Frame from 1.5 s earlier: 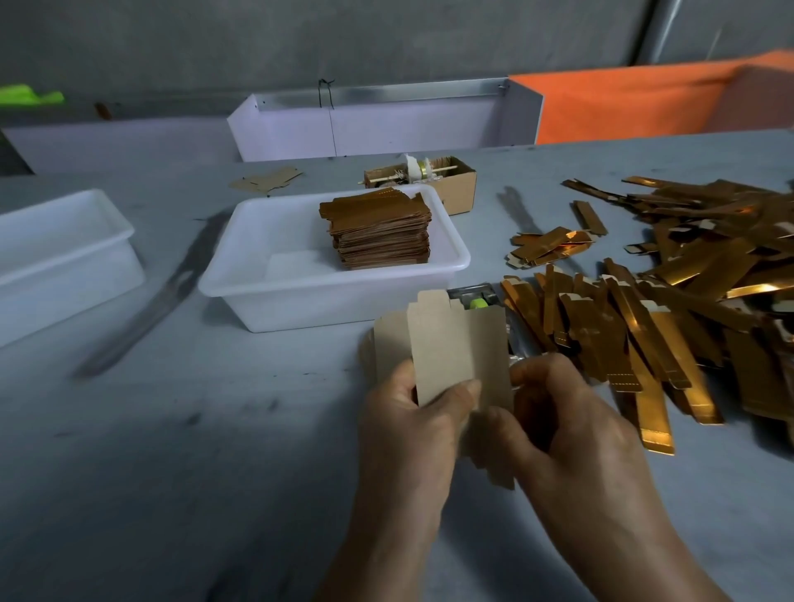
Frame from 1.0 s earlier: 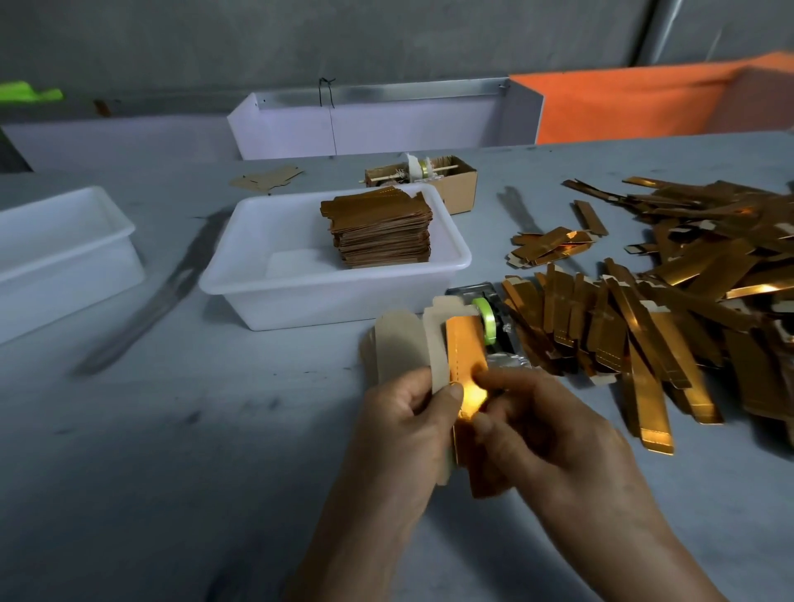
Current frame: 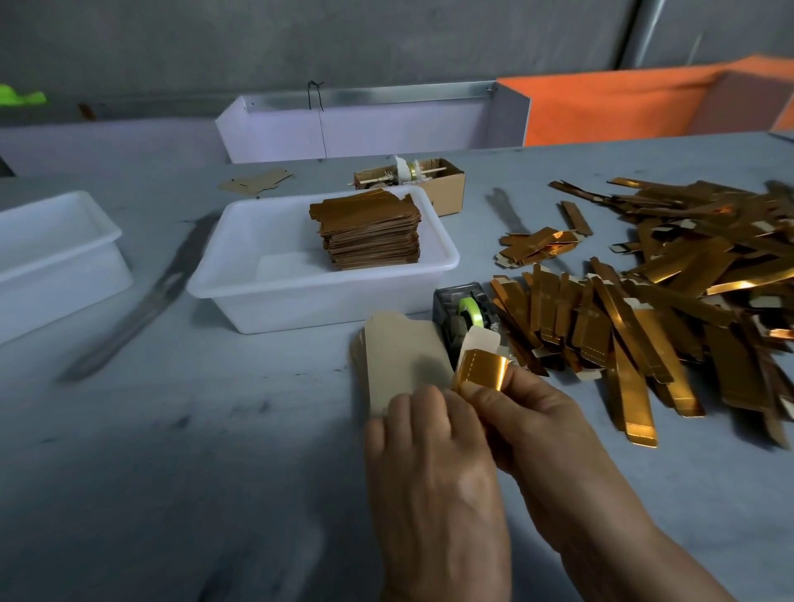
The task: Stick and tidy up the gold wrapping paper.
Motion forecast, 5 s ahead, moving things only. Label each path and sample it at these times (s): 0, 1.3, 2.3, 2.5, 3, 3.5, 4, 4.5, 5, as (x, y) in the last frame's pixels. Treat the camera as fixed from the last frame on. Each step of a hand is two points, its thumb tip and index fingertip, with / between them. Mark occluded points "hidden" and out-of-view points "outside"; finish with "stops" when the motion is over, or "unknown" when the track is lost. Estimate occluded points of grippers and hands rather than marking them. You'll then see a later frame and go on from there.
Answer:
gold foil carton blank: (480, 375) (457, 382) (490, 375) (500, 372) (504, 370) (515, 382) (517, 380) (516, 378) (516, 367)
left hand: (456, 446)/(454, 429) (441, 373)/(447, 375) (476, 361)/(484, 370) (484, 357)/(494, 365) (486, 357)/(493, 365) (503, 376)/(509, 385) (507, 379)/(517, 377) (494, 373)/(518, 386) (501, 385)/(508, 389)
right hand: (466, 381)/(456, 368) (496, 352)/(496, 368) (507, 377)/(510, 392) (502, 385)/(506, 400) (525, 412)/(526, 394) (542, 397)/(511, 395) (514, 381)/(533, 339) (496, 381)/(521, 353) (491, 391)/(527, 359)

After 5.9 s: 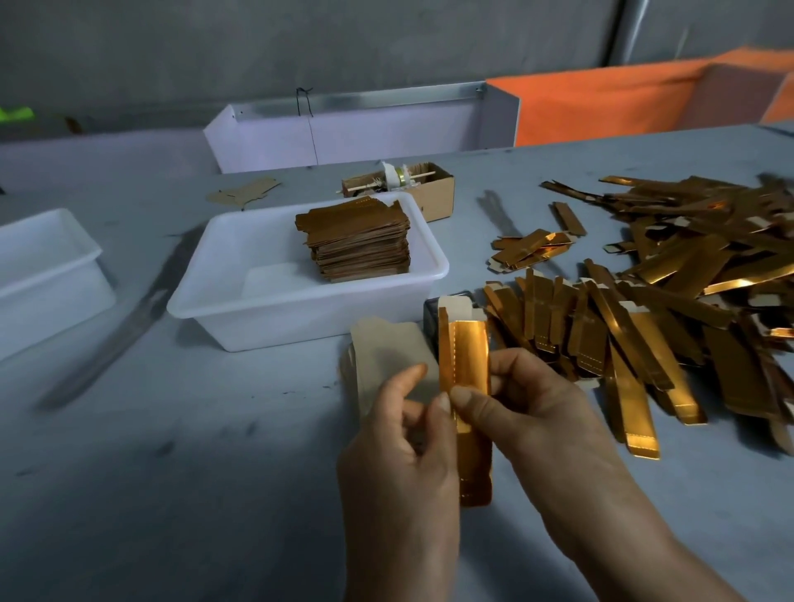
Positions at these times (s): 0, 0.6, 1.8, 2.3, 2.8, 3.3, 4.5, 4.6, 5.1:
gold foil carton blank: (468, 400) (612, 334) (611, 340) (611, 340) (611, 340) (611, 340) (611, 340) (611, 340) hidden
gold foil carton blank: (393, 356) (402, 380) (420, 359) (433, 395) (441, 414) (446, 401) (511, 428) (516, 457) (447, 427)
left hand: (448, 389)/(432, 350) (393, 389)/(361, 391) (386, 375)/(396, 386) (458, 405)/(438, 370) (455, 403)/(443, 385) (463, 387)/(480, 414) (499, 531)/(499, 512) (510, 498)/(525, 462) (432, 421)/(442, 432)
right hand: (453, 388)/(457, 374) (633, 315)/(652, 282) (484, 386)/(461, 359) (483, 429)/(461, 422) (461, 425)/(465, 413) (440, 434)/(440, 369) (491, 440)/(481, 425) (500, 443)/(485, 436) (530, 348)/(511, 366)

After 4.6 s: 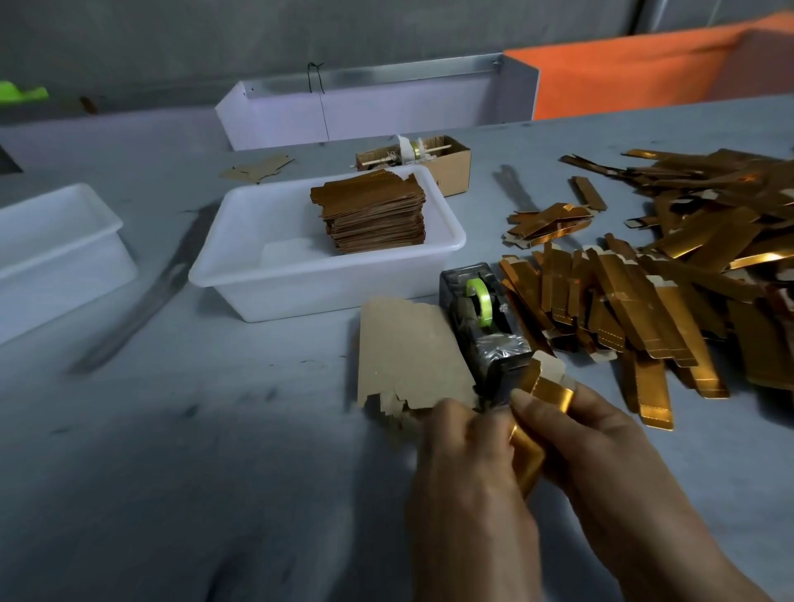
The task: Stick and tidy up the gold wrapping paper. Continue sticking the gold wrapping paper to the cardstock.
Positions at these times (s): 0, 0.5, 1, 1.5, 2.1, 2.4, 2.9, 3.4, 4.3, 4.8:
gold foil carton blank: (533, 418) (466, 389) (451, 367) (498, 366) (527, 363) (527, 369) (519, 372) (518, 376) (535, 366) (515, 337)
left hand: (526, 459)/(542, 425) (450, 384)/(460, 394) (437, 352)/(446, 357) (483, 352)/(490, 353) (513, 341)/(520, 343) (512, 342)/(517, 347) (512, 348)/(515, 357) (512, 372)/(516, 366) (513, 365)/(538, 381) (493, 351)/(509, 352)
right hand: (518, 404)/(503, 399) (552, 311)/(531, 330) (500, 335)/(499, 353) (516, 330)/(497, 338) (522, 367)/(525, 378) (520, 371)/(520, 377) (581, 379)/(572, 381) (553, 379)/(506, 377) (519, 375)/(545, 331) (552, 371)/(566, 347)

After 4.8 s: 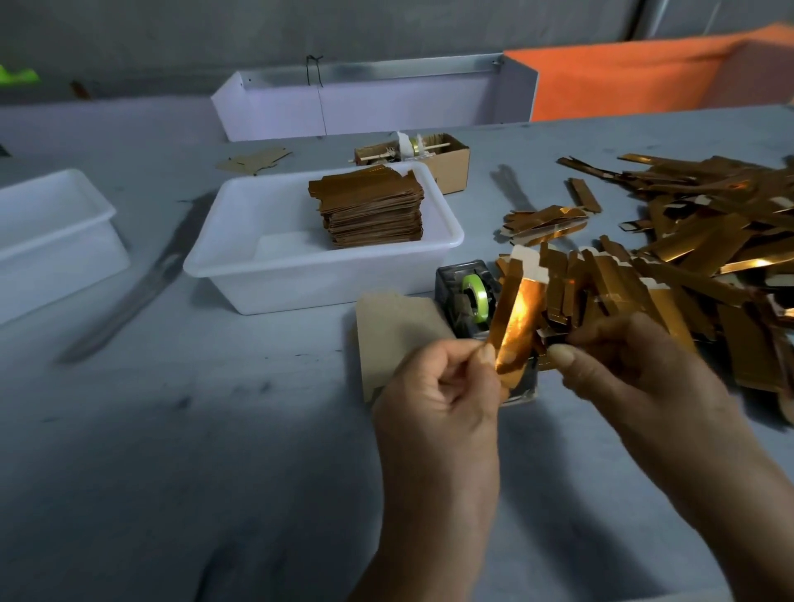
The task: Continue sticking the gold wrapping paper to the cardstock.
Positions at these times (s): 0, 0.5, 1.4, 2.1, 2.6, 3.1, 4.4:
gold foil carton blank: (514, 333) (524, 382) (649, 306) hidden hidden hidden hidden
gold foil carton blank: (401, 336) (401, 336) (415, 344) (426, 318) (477, 356) (478, 369) (506, 418)
left hand: (491, 346)/(507, 348) (492, 375)/(467, 357) (399, 355)/(370, 362) (398, 349)/(401, 356) (486, 357)/(468, 328) (494, 370)/(477, 349) (490, 385)/(481, 396)
right hand: (549, 367)/(563, 345) (521, 392)/(501, 373) (652, 271)/(692, 247) (527, 337)/(511, 304) (519, 370)/(501, 359) (506, 383)/(492, 360) (501, 383)/(484, 374)

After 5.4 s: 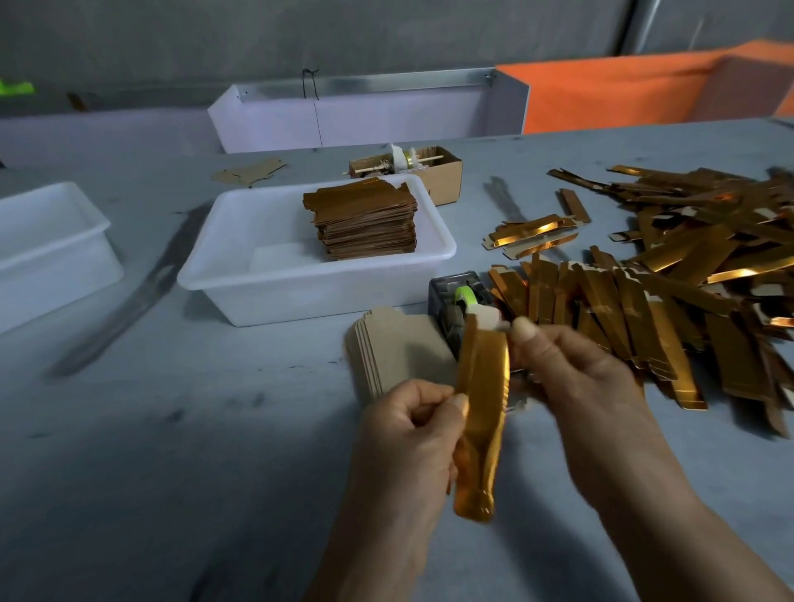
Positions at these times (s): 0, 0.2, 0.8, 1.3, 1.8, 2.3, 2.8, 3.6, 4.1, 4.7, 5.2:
gold foil carton blank: (481, 410) (426, 375) (453, 374) (495, 374) (509, 365) (511, 370) (511, 374) (507, 387) (519, 363) (507, 374) (510, 386)
left hand: (456, 394)/(470, 410) (405, 360)/(416, 366) (432, 361)/(446, 369) (473, 356)/(486, 365) (490, 348)/(498, 350) (493, 343)/(499, 345) (496, 368)/(502, 365) (503, 362)/(517, 378) (500, 371)/(525, 385) (486, 374)/(493, 369) (482, 377)/(496, 389)
right hand: (526, 330)/(496, 348) (513, 335)/(512, 349) (487, 345)/(488, 363) (509, 341)/(492, 349) (508, 371)/(512, 387) (514, 381)/(515, 373) (570, 397)/(535, 385) (503, 379)/(521, 350) (499, 382)/(525, 346) (502, 388)/(489, 378) (507, 388)/(491, 372)

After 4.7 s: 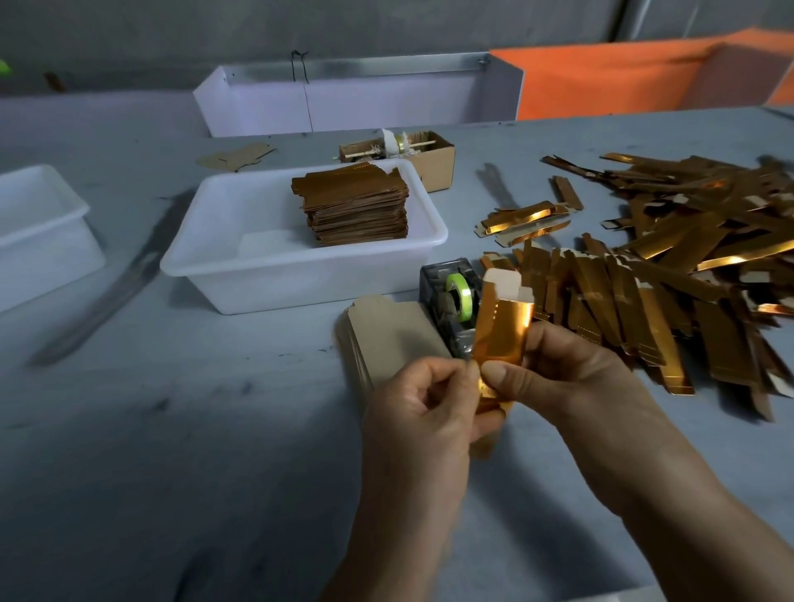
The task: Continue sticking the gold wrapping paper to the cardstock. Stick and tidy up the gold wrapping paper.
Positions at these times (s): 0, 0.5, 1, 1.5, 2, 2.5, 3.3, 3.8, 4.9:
gold foil carton blank: (499, 360) (501, 372) (627, 300) hidden hidden hidden hidden hidden hidden
gold foil carton blank: (396, 340) (396, 340) (401, 349) (399, 350) (422, 338) (440, 355) (444, 367) (483, 402) (505, 406)
left hand: (477, 360)/(484, 355) (473, 363)/(487, 376) (400, 348)/(365, 361) (362, 357)/(362, 372) (380, 352)/(387, 340) (461, 353)/(443, 336) (464, 343)/(470, 376) (481, 382)/(481, 384) (487, 399)/(488, 396)
right hand: (493, 373)/(480, 364) (498, 374)/(482, 358) (626, 237)/(645, 232) (576, 302)/(569, 280) (482, 344)/(474, 315) (483, 359)/(477, 358) (473, 376)/(460, 361) (490, 360)/(466, 348) (499, 335)/(481, 358)

